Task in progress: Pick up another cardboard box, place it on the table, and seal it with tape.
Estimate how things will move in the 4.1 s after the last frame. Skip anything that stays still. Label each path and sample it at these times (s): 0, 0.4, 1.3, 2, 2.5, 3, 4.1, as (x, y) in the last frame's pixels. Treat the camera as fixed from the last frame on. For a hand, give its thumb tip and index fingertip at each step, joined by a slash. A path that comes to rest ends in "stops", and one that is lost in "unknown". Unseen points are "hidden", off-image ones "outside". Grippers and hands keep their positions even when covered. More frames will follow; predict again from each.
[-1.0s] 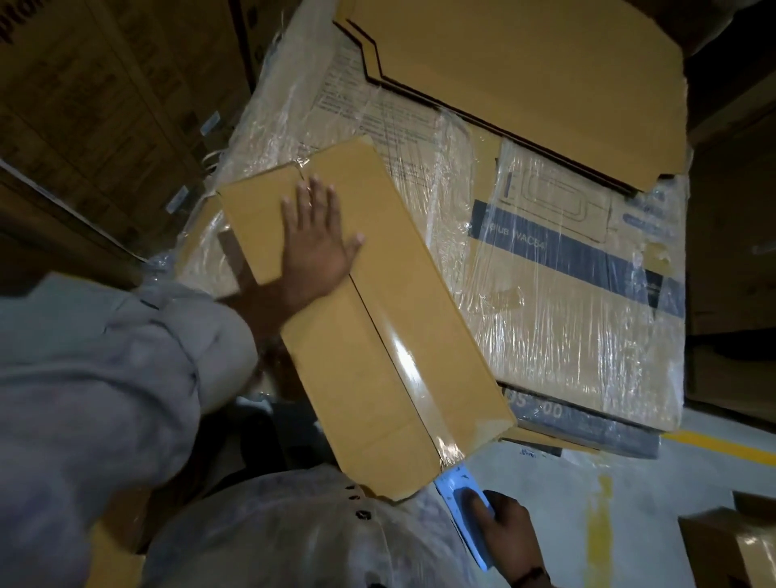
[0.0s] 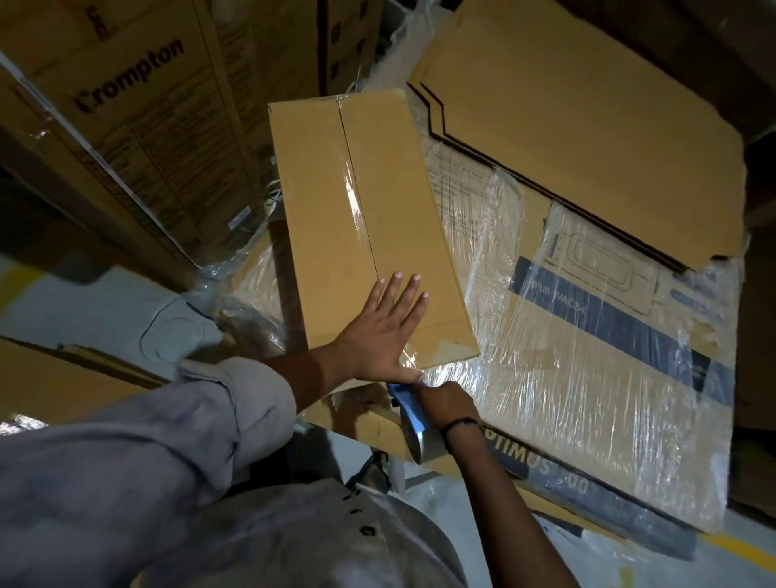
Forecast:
plain brown taped cardboard box: (367, 233) (369, 241) (376, 243) (267, 277) outside outside outside
blue tape dispenser: (416, 421) (460, 400) (494, 385) hidden hidden hidden hidden
left hand: (424, 374)/(420, 292) (404, 369)/(416, 326) (327, 347)/(304, 330) (215, 377)/(204, 373) unknown
right hand: (417, 379)/(431, 397) (468, 386)/(474, 416) (479, 304)/(470, 326) (350, 321)/(350, 325) (19, 465)/(43, 435) outside (34, 579)/outside

